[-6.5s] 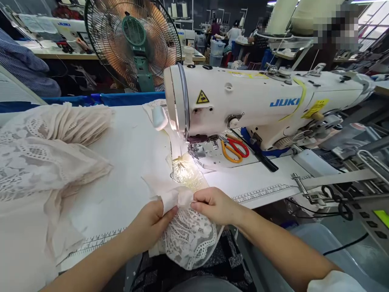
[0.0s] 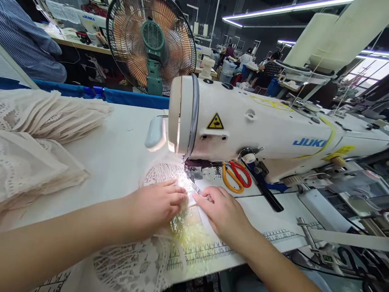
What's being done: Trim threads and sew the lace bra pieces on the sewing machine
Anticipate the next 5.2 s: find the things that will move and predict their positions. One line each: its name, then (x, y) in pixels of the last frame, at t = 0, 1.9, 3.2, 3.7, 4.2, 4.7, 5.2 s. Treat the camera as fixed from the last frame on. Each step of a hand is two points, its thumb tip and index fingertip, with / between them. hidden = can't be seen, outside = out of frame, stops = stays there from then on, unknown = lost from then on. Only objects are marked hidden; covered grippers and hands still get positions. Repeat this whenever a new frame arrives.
pale pink lace bra piece: (152, 231) (136, 205) (163, 208) (164, 211) (166, 208) (165, 200) (171, 196)
left hand: (174, 222)/(181, 218) (168, 179)/(163, 181) (163, 187)/(179, 178) (164, 189)/(179, 179) (172, 183)/(181, 177) (171, 176)/(179, 177) (164, 186)/(171, 178)
right hand: (209, 210)/(194, 199) (195, 212)/(190, 198) (187, 212)/(184, 196) (188, 212)/(186, 188) (195, 209)/(188, 182) (196, 205)/(188, 183) (204, 226)/(189, 204)

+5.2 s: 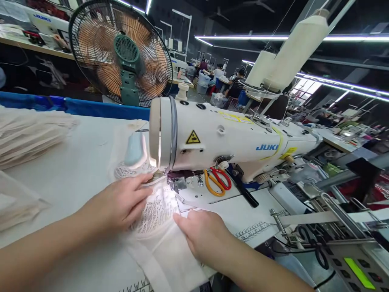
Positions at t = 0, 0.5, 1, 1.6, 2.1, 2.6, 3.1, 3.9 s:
pale pink lace bra piece: (155, 213) (152, 208) (154, 201) (152, 193) (157, 196) (161, 204) (161, 211) (157, 192)
left hand: (147, 203)/(154, 193) (141, 223)/(147, 179) (141, 200)/(148, 174) (158, 213)/(162, 200) (164, 219)/(168, 202) (164, 216)/(167, 194) (162, 201)/(163, 183) (167, 233)/(173, 228)
right hand: (191, 237)/(174, 218) (181, 227)/(172, 207) (163, 221)/(170, 194) (165, 229)/(172, 200) (178, 270)/(176, 242) (174, 262)/(178, 237) (172, 253)/(181, 231) (180, 249)/(185, 230)

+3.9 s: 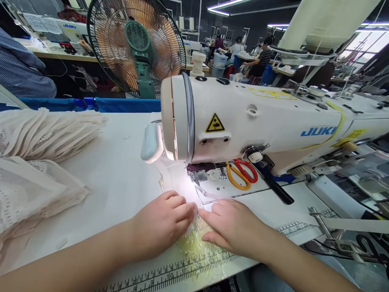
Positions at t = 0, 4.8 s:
pale pink lace bra piece: (177, 182) (163, 153)
pale pink lace bra piece: (30, 193) outside
left hand: (190, 223)/(196, 218) outside/(119, 273)

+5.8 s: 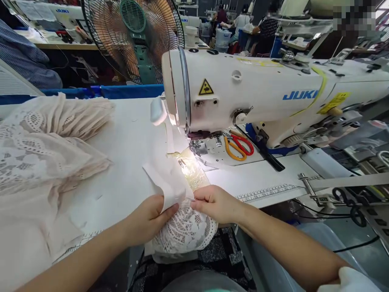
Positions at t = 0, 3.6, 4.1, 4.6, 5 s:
pale pink lace bra piece: (181, 219) (195, 201) (186, 187) (183, 182) (184, 181)
left hand: (183, 210)/(182, 216) (182, 153)/(181, 149) unknown

